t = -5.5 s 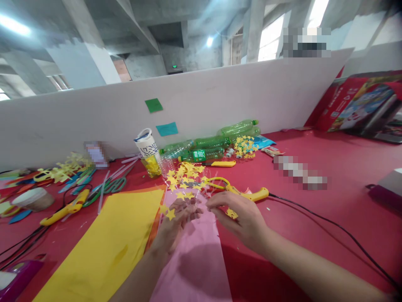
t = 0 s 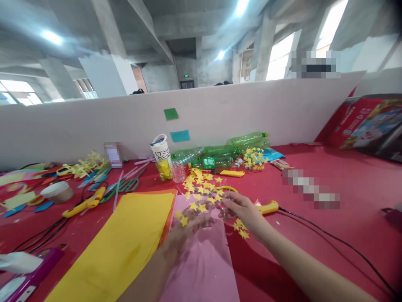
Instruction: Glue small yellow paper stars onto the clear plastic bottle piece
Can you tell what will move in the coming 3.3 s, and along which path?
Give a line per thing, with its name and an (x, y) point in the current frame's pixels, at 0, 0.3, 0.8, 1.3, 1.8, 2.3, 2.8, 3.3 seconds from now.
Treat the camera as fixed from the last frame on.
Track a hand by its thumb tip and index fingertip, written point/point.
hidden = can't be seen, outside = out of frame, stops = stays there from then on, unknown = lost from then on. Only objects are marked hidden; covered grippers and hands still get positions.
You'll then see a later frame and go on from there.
small yellow paper star: hidden hidden hidden hidden hidden hidden (244, 228) (234, 249)
left hand: (207, 214)/(208, 210) (200, 215)/(200, 207) (186, 216)/(189, 201) (174, 197)/(172, 189) (223, 246)/(217, 257) (239, 270)/(231, 281) (237, 260)/(237, 271) (240, 251)/(237, 261)
right hand: (222, 198)/(219, 198) (221, 196)/(219, 201) (219, 200)/(218, 200) (238, 188)/(236, 186) (243, 222)/(242, 225) (245, 233)/(248, 236) (247, 227)/(245, 231) (248, 256)/(237, 254)

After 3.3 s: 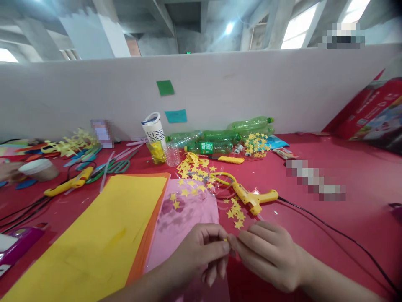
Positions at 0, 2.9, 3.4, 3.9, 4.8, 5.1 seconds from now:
yellow hot glue gun: (251, 199) (255, 219) (255, 220) (255, 220) (253, 191) (250, 194)
small yellow paper star: (226, 240) (196, 201) (197, 201) (197, 200) (209, 217) (211, 220)
left hand: (233, 243)/(229, 252) (194, 206)/(197, 215) (194, 206)/(196, 216) (195, 205)/(196, 216) (206, 219)/(207, 229) (209, 220)/(209, 229)
right hand: (242, 249)/(230, 246) (244, 231)/(239, 209) (242, 233)/(239, 207) (242, 233)/(237, 210) (270, 196)/(257, 193) (252, 191)/(242, 187)

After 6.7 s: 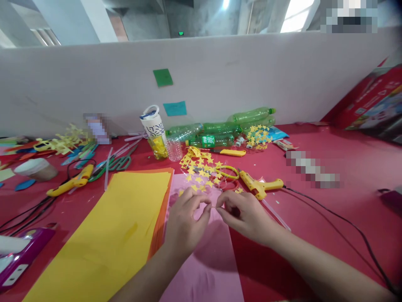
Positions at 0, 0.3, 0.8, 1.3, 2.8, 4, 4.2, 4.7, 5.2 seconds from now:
small yellow paper star: (213, 207) (215, 205) (215, 204) (215, 203) (211, 198) (214, 202) (211, 202) (212, 200) (202, 203)
left hand: (207, 205)/(210, 204) (208, 205)/(212, 205) (209, 208)/(214, 207) (209, 205)/(214, 206) (207, 202)/(208, 203) (212, 204)/(211, 213) (212, 203)/(211, 213) (209, 203)/(211, 208) (198, 203)/(199, 211)
right hand: (221, 210)/(220, 212) (222, 208)/(220, 209) (223, 206)/(223, 207) (222, 206)/(219, 205) (229, 203)/(220, 199) (220, 209)/(213, 202) (221, 212)/(213, 202) (224, 210)/(215, 200) (241, 194)/(233, 188)

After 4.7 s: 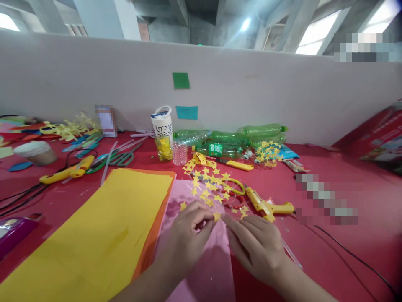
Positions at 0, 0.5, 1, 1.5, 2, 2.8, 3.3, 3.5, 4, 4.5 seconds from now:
yellow hot glue gun: (266, 206) (266, 206) (266, 206) (266, 206) (266, 206) (266, 206) (266, 206) (266, 206) (265, 205) (292, 274)
small yellow paper star: (217, 216) (205, 218) (201, 213) (201, 213) (201, 213) (201, 213) (201, 213) (201, 213) (201, 213) hidden
small yellow paper star: hidden hidden hidden hidden hidden (248, 236) (248, 264) (247, 267) (232, 245) (213, 217)
left hand: (212, 219)/(215, 226) (201, 218)/(201, 228) (182, 212)/(186, 196) (209, 243)/(206, 254) (236, 289)/(252, 293) (238, 279)/(244, 286) (243, 265)/(242, 270) (238, 269)/(240, 277) (223, 248)/(227, 259) (208, 222)/(210, 231)
right hand: (230, 231)/(221, 218) (251, 216)/(243, 208) (259, 208)/(252, 202) (265, 221)/(261, 227) (253, 224)/(255, 226) (254, 238)/(255, 241) (259, 265)/(254, 267) (260, 256)/(254, 257) (274, 212)/(262, 199) (267, 241)/(264, 235)

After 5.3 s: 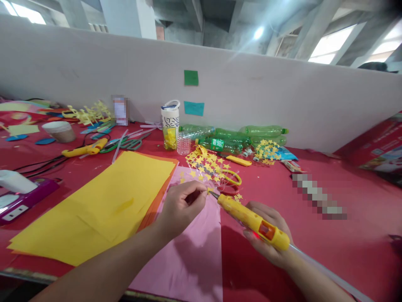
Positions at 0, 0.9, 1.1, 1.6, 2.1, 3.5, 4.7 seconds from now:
yellow hot glue gun: (256, 223) (266, 201) (259, 193) (256, 196) stops
small yellow paper star: (210, 190) (211, 192) (212, 193) (214, 202) (216, 212) (219, 197) (218, 193)
left hand: (204, 194)/(206, 200) (205, 193)/(207, 199) (206, 195)/(207, 202) (209, 203)/(209, 209) (212, 214)/(212, 217) (215, 195)/(220, 194) (216, 193)/(218, 194)
right hand: (244, 228)/(246, 231) (259, 202)/(258, 195) (264, 197)/(257, 193) (260, 191)/(254, 186) (221, 212)/(219, 215) (225, 197)/(224, 197) (227, 200)/(218, 193)

